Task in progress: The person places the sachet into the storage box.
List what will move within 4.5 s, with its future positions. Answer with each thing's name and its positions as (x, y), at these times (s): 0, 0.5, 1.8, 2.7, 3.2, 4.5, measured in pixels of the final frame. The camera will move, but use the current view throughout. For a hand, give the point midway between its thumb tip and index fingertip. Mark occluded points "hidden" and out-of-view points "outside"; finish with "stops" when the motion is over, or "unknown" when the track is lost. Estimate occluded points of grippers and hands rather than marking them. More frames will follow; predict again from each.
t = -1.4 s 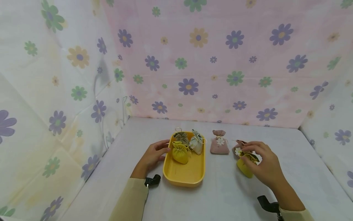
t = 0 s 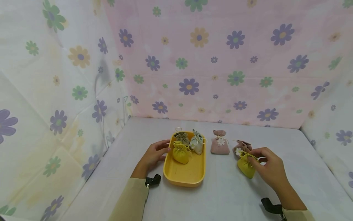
yellow drawstring sachet: (247, 166) (247, 165) (238, 157) (222, 147) (212, 145) (196, 150)
right hand: (245, 155) (246, 154) (238, 147) (222, 136) (211, 133) (194, 140)

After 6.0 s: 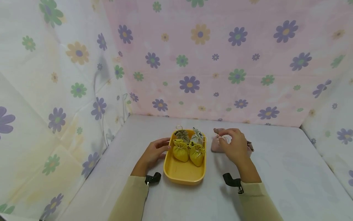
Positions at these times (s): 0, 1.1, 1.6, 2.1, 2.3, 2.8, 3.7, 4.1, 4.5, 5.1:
pink sachet with white flower: (250, 147) (250, 147) (250, 147) (250, 147) (245, 149) (244, 149) (242, 147) (240, 146) (239, 145) (234, 146)
right hand: (216, 136) (227, 134) (241, 135) (245, 136) (245, 138) (244, 138) (242, 135) (239, 133) (238, 132) (231, 133)

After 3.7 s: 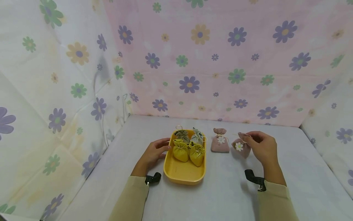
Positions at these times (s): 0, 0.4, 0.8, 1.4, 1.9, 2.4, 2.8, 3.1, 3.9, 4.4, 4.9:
pink sachet with white flower: (242, 147) (239, 145) (238, 145) (233, 145) (226, 149) (217, 151) (212, 154) (208, 157) (193, 163) (184, 166) (178, 170)
right hand: (241, 134) (239, 133) (238, 132) (231, 133) (223, 135) (214, 139) (206, 143) (200, 145) (186, 152) (179, 156) (172, 162)

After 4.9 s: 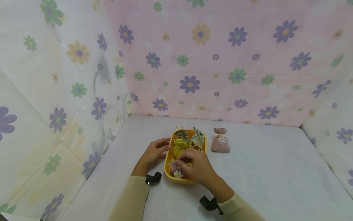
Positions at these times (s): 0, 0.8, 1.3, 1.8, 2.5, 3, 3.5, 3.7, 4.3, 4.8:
pink sachet with white flower: (220, 142) (220, 142) (220, 142) (220, 142) (220, 142) (220, 142) (220, 142) (220, 142) (224, 145) (228, 145)
right hand: (173, 162) (175, 160) (182, 153) (198, 140) (212, 127) (215, 125) (216, 127) (216, 129) (216, 131) (217, 132)

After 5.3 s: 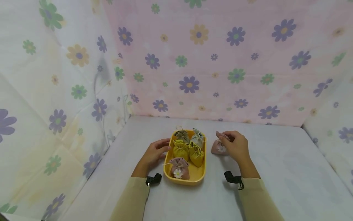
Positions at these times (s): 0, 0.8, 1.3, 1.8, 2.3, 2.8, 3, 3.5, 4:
pink sachet with white flower: (220, 145) (212, 146) (201, 144) (197, 151) (192, 158) (190, 159) (190, 158) (190, 158) (192, 161)
right hand: (218, 135) (215, 135) (212, 136) (204, 140) (195, 146) (191, 149) (191, 149) (190, 151) (193, 160)

